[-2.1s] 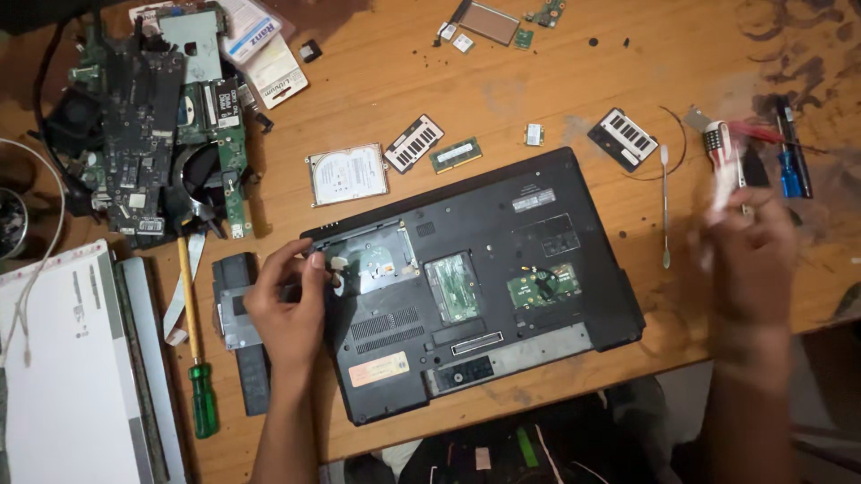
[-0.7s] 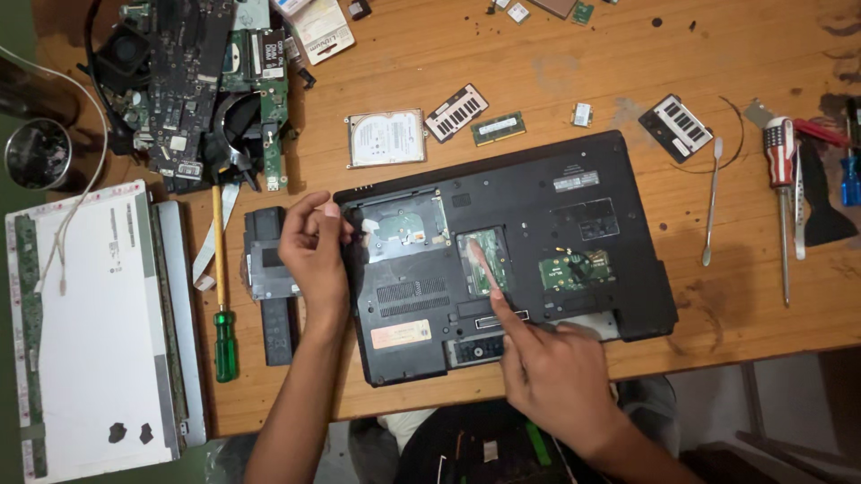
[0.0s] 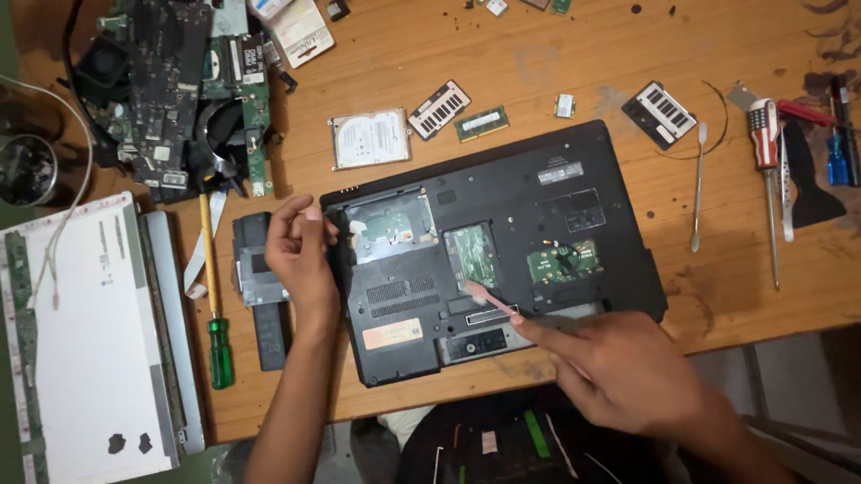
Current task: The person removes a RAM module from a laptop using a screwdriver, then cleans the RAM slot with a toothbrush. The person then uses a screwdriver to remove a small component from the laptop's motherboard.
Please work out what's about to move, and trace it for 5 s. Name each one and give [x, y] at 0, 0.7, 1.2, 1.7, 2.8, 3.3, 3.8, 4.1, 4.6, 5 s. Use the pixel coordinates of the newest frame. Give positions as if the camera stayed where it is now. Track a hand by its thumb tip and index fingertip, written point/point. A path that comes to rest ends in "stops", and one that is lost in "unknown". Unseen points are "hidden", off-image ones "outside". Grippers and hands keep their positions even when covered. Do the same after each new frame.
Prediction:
pink and white toothbrush: [525, 323] [485, 288] [489, 295] [525, 325] [503, 293] [533, 291] [512, 311] [509, 316] [507, 316] [514, 304]
left hand: [313, 210]/[312, 200] [311, 212]/[309, 200] [312, 212]/[309, 201] [404, 246]/[395, 236] [425, 256]/[412, 241] [387, 233]/[376, 233] stops
right hand: [563, 368]/[518, 318] [502, 328]/[484, 280] [506, 342]/[484, 291] [550, 371]/[522, 317] [523, 340]/[501, 286] [550, 339]/[522, 282] [537, 350]/[513, 301] [532, 350]/[510, 300] [528, 348]/[508, 299] [533, 336]/[517, 286]

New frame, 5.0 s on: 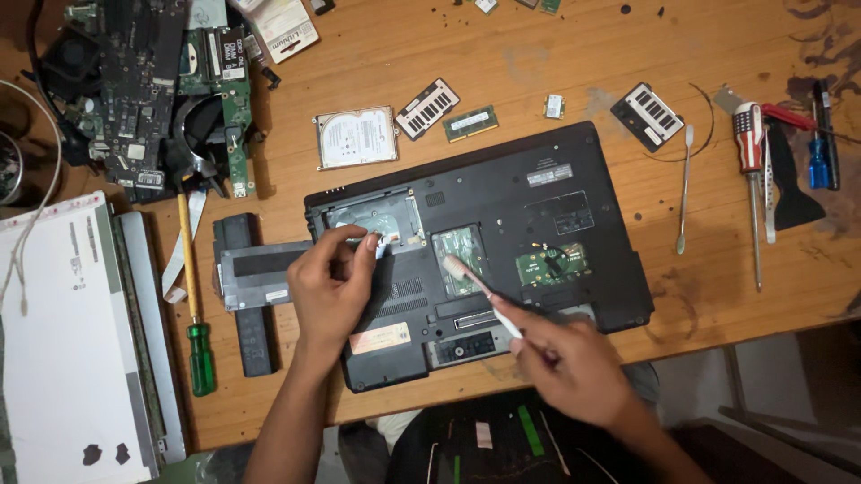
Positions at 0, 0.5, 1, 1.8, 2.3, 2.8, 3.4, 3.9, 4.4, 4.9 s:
pink and white toothbrush: [498, 308] [500, 304] [500, 315] [506, 320] [491, 311] [485, 303] [494, 294] [492, 303] [503, 333] [494, 329]
left hand: [372, 238]/[362, 234] [372, 240]/[362, 235] [372, 239]/[362, 235] [376, 240]/[367, 235] [377, 243]/[368, 236] [375, 241]/[366, 235] [341, 238]/[324, 224] [262, 226]/[261, 218] [296, 226]/[296, 214] [296, 227]/[297, 216]
right hand: [516, 341]/[501, 290] [516, 341]/[500, 292] [520, 349]/[498, 303] [533, 360]/[495, 305] [508, 352]/[480, 297] [505, 337]/[487, 285] [504, 331]/[489, 283] [507, 345]/[485, 291] [524, 371]/[495, 317] [506, 371]/[487, 320]

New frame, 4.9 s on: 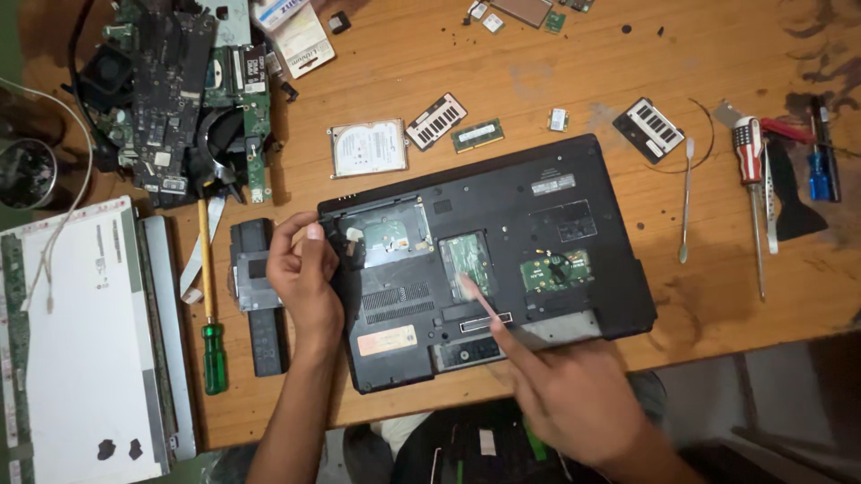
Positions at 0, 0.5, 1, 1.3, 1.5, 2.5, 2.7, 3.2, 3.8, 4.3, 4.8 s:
pink and white toothbrush: [503, 329] [499, 319] [500, 318] [491, 305] [501, 315] [495, 297] [494, 301] [502, 300] [497, 303] [501, 306] [498, 312]
right hand: [515, 370]/[497, 320] [510, 359]/[494, 309] [501, 368]/[494, 308] [484, 354]/[486, 296] [498, 369]/[496, 302] [505, 334]/[499, 281] [507, 334]/[496, 284] [515, 333]/[503, 284] [511, 340]/[498, 290] [516, 343]/[503, 294] [516, 350]/[500, 295]

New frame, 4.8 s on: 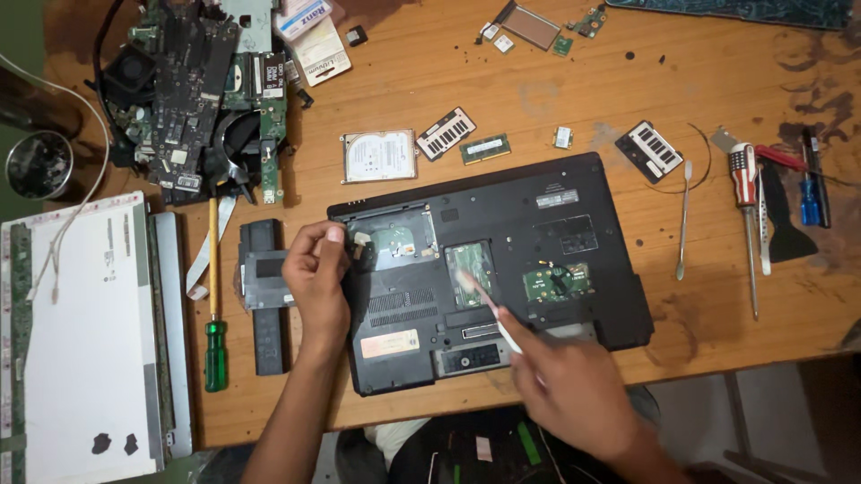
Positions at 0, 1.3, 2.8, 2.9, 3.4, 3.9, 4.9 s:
pink and white toothbrush: [502, 324] [490, 303] [493, 333] [489, 324] [499, 334] [492, 316] [503, 305]
right hand: [519, 361]/[504, 307] [500, 340]/[492, 291] [507, 366]/[495, 312] [503, 356]/[490, 303] [515, 368]/[497, 315] [504, 348]/[492, 298] [512, 339]/[500, 289]

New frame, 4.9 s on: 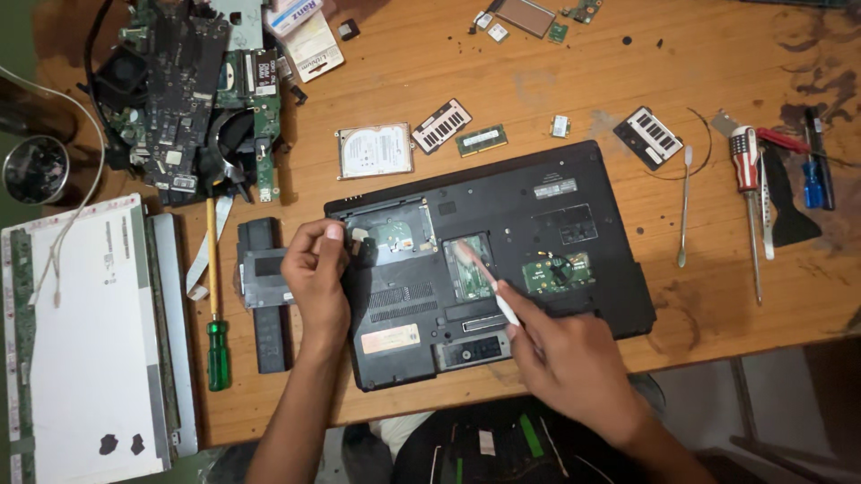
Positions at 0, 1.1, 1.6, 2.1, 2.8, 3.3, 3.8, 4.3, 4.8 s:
pink and white toothbrush: [502, 298] [514, 310] [509, 317] [562, 309] [646, 293] [592, 328] [668, 293] [719, 204] [706, 194]
left hand: [334, 227]/[343, 230] [334, 228]/[340, 232] [333, 229]/[340, 232] [331, 228]/[339, 230] [333, 226]/[340, 226] [332, 227]/[340, 228] [333, 228]/[340, 229] [329, 225]/[335, 228] [302, 214]/[308, 218]
right hand: [511, 333]/[499, 282] [533, 342]/[511, 287] [529, 351]/[504, 298] [583, 337]/[551, 283] [649, 333]/[638, 281] [608, 361]/[586, 314] [670, 333]/[665, 281] [731, 254]/[761, 228] [712, 246]/[714, 247]

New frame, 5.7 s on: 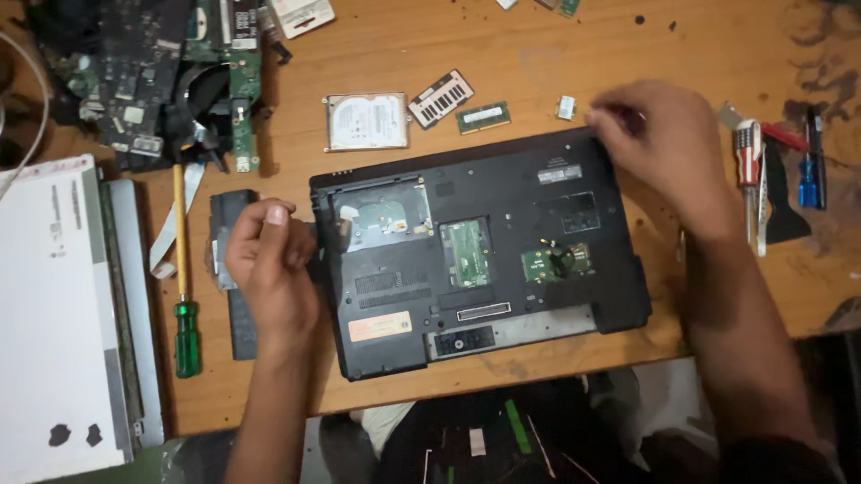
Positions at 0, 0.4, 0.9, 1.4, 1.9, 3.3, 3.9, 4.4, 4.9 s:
small wireless card with white label: [566, 108] [582, 85] [546, 257] [535, 258] [531, 262] [526, 261] [530, 266] [528, 262] [537, 263]
left hand: [275, 209]/[288, 214] [269, 206]/[283, 211] [295, 205]/[304, 214] [295, 201]/[305, 208] [297, 199]/[308, 207] [333, 206]/[340, 215] [511, 327]/[514, 283] [507, 327]/[520, 279] [508, 324]/[525, 279]
right hand: [596, 125]/[608, 110] [577, 101]/[597, 77] [556, 278]/[540, 234] [548, 277]/[534, 243] [545, 278]/[527, 246] [541, 261]/[553, 244] [537, 263]/[553, 223] [593, 221]/[604, 203] [711, 218]/[719, 216]

